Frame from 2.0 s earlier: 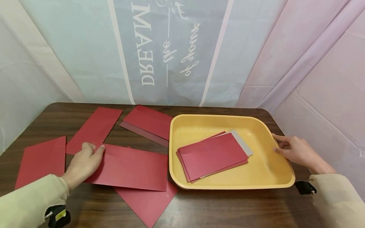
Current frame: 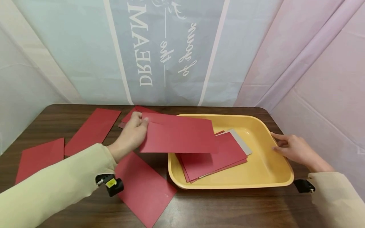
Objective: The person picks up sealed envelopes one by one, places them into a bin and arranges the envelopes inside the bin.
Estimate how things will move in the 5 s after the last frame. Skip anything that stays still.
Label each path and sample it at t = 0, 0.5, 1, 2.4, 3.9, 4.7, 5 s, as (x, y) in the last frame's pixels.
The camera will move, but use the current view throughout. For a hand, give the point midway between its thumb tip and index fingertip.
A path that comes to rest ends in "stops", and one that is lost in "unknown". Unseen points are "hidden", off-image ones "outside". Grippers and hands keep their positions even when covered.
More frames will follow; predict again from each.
red envelope: (176, 134) (198, 141) (211, 146) (213, 153) stops
red envelope: (140, 186) (140, 186) (140, 186) (140, 186) (140, 184) (131, 169) (131, 169)
left hand: (147, 119) (173, 128) (188, 135) (189, 145) (130, 170) (118, 171) (117, 167)

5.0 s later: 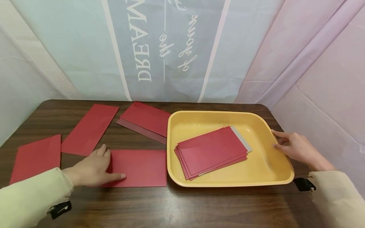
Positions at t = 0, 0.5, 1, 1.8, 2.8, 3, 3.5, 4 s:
red envelope: (129, 168) (129, 168) (128, 168) (128, 163) (124, 155) (123, 151) (118, 140) hidden
left hand: (115, 165) (106, 163) (107, 164) (106, 163) (92, 135) (90, 131) (80, 124) unknown

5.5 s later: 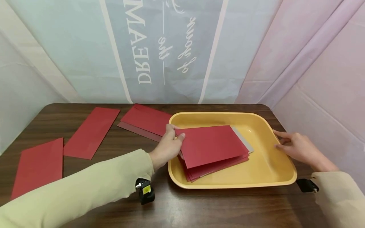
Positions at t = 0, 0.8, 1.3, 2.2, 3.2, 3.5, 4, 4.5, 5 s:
red envelope: (149, 120) (149, 120) (149, 120) (149, 120) (150, 121) (149, 121) (147, 125) stops
left hand: (184, 132) (189, 144) (192, 153) (165, 134) (139, 122) (137, 126) (135, 136) (130, 127) (128, 127)

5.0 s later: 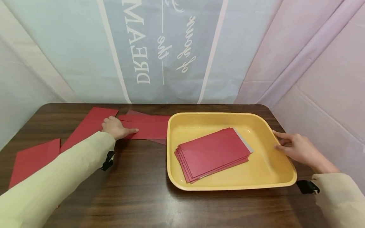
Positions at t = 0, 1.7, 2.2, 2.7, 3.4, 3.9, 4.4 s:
red envelope: (143, 127) hidden (128, 123) (128, 121) (163, 134) (187, 139) (205, 146)

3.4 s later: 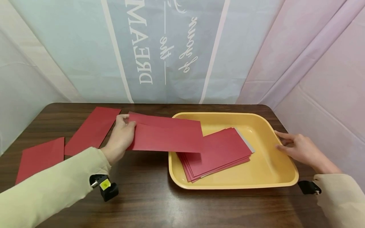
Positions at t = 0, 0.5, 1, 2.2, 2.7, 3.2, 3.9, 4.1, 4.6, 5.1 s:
red envelope: (165, 134) (189, 139) (206, 146) (217, 148) stops
maroon envelope with emblem: (146, 127) (146, 127) (146, 127) (146, 127) (146, 127) (146, 127) (147, 128) (144, 130) (140, 141) (140, 143)
left hand: (132, 118) (160, 127) (180, 133) (190, 149) (192, 151) (162, 123) (142, 131) (139, 134) (136, 148) (128, 137)

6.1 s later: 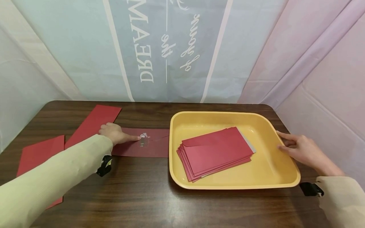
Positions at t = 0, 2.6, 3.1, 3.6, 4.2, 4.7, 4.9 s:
maroon envelope with emblem: (142, 142) (151, 122) (185, 126) (206, 140) (216, 148) stops
left hand: (127, 136) (120, 117) (153, 121) (179, 133) (190, 143) stops

